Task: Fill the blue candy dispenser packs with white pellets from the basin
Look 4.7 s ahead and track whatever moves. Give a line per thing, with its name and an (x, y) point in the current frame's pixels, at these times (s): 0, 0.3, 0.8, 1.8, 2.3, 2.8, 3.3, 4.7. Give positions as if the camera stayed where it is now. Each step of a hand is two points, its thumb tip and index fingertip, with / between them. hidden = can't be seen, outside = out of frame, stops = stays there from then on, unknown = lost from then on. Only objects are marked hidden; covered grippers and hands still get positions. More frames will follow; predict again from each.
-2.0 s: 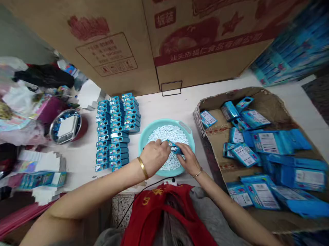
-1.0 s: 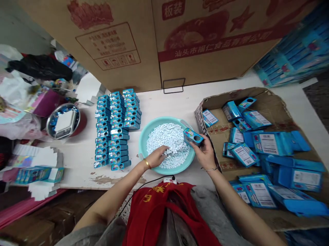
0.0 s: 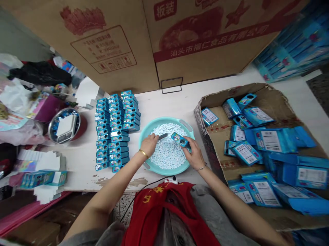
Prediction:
narrow metal scoop: (162, 137) (170, 149) (166, 149) (167, 144) (173, 151) (172, 144) (162, 140) (153, 141)
blue candy dispenser pack: (180, 140) (183, 137) (181, 140) (185, 135) (187, 135) (176, 144) (175, 145) (155, 148)
left hand: (153, 142)/(158, 139) (165, 155)/(171, 151) (159, 155)/(165, 149) (163, 148)/(168, 145) (165, 158)/(169, 152) (160, 150)/(166, 148) (153, 145)/(158, 144) (156, 151)/(150, 149)
right hand: (184, 147)/(183, 137) (184, 144)/(187, 135) (184, 146)/(184, 137) (185, 142)/(187, 133) (186, 141)/(189, 133) (181, 150)/(177, 141) (178, 150)/(177, 141) (173, 152)/(170, 153)

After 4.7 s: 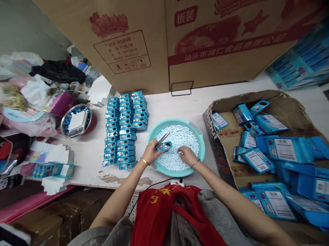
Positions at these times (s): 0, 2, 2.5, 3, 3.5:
turquoise basin of white pellets: (176, 147) (178, 155) (170, 155) (176, 153) (176, 147)
narrow metal scoop: (162, 139) (143, 145) (139, 140) (147, 133) (153, 125)
blue candy dispenser pack: (164, 146) (137, 132) stops
left hand: (164, 150)/(158, 147) (148, 150)/(145, 149) (147, 145)/(144, 146) (151, 139)/(148, 138) (156, 131)/(152, 131)
right hand: (180, 153)/(177, 153) (198, 143)/(198, 144) (204, 152)/(203, 152) (207, 155)/(202, 155) unknown

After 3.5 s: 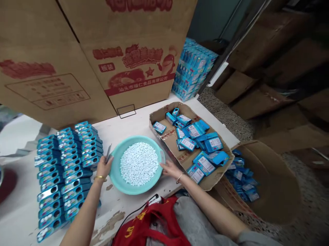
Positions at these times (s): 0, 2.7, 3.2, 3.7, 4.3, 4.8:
narrow metal scoop: (108, 153) hidden hidden hidden (135, 163) (141, 159)
blue candy dispenser pack: hidden hidden hidden (158, 151) (150, 157) (147, 161)

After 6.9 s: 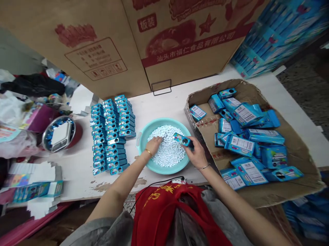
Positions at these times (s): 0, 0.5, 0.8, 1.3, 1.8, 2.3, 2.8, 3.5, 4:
narrow metal scoop: (162, 139) (168, 149) (170, 146) (161, 137) (165, 152) (168, 149) (167, 145) (120, 143) (125, 136)
blue candy dispenser pack: (183, 140) (184, 142) (177, 146) (182, 143) (179, 140) (177, 147) (181, 150) (124, 147) (129, 139)
left hand: (159, 143)/(163, 140) (162, 154)/(165, 148) (161, 150)/(165, 147) (153, 141)/(157, 139) (163, 160)/(167, 154) (159, 155)/(164, 151) (162, 150)/(164, 145) (123, 150)/(121, 146) (125, 140)/(122, 135)
right hand: (185, 145)/(186, 138) (185, 146)/(187, 138) (181, 150)/(177, 142) (184, 148)/(183, 140) (181, 146)/(185, 139) (181, 151)/(178, 143) (179, 153)/(178, 145) (235, 146)/(244, 153) (229, 137)/(237, 131)

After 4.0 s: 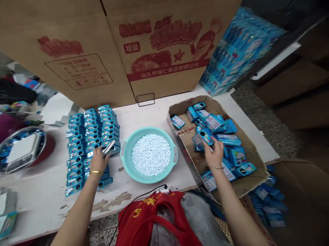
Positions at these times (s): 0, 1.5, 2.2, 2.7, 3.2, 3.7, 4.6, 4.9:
narrow metal scoop: (108, 148) (151, 153) (156, 154) (150, 156) (155, 161) (155, 155) (158, 159) (151, 156)
blue candy dispenser pack: (207, 139) (167, 155) (162, 156) (172, 151) (166, 154) (160, 157) (175, 149) (166, 153)
left hand: (109, 153)/(105, 147) (144, 158)/(149, 154) (149, 156)/(152, 157) (145, 162)/(151, 158) (148, 167)/(151, 162) (147, 161)/(150, 159) (153, 166)/(156, 161) (146, 161)/(150, 157)
right hand: (203, 142)/(208, 137) (166, 159)/(167, 152) (164, 160)/(161, 153) (172, 156)/(175, 148) unknown

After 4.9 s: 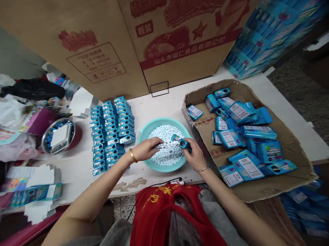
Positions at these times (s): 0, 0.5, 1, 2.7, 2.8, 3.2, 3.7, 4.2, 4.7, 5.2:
narrow metal scoop: (166, 145) (169, 137) (168, 148) (153, 145) (140, 145) (126, 143) (151, 157) (171, 144) (167, 141) (170, 142)
blue candy dispenser pack: (181, 142) (179, 143) (187, 137) (161, 150) (150, 149) (128, 147) (127, 145) stops
blue candy dispenser pack: (281, 167) (281, 167) (281, 167) (281, 167) (275, 168) (245, 174) (217, 180) (198, 165) (187, 146) (176, 146)
left hand: (160, 150)/(164, 146) (159, 140)/(162, 140) (163, 154)/(168, 150) (153, 155)/(151, 149) (142, 155)/(139, 150) (125, 151)/(125, 147) (145, 161)/(148, 158) (171, 149)/(173, 144) (160, 148)/(162, 143) (164, 146)/(166, 149)
right hand: (185, 148)/(183, 140) (182, 149)/(180, 140) (187, 144)/(191, 137) unknown

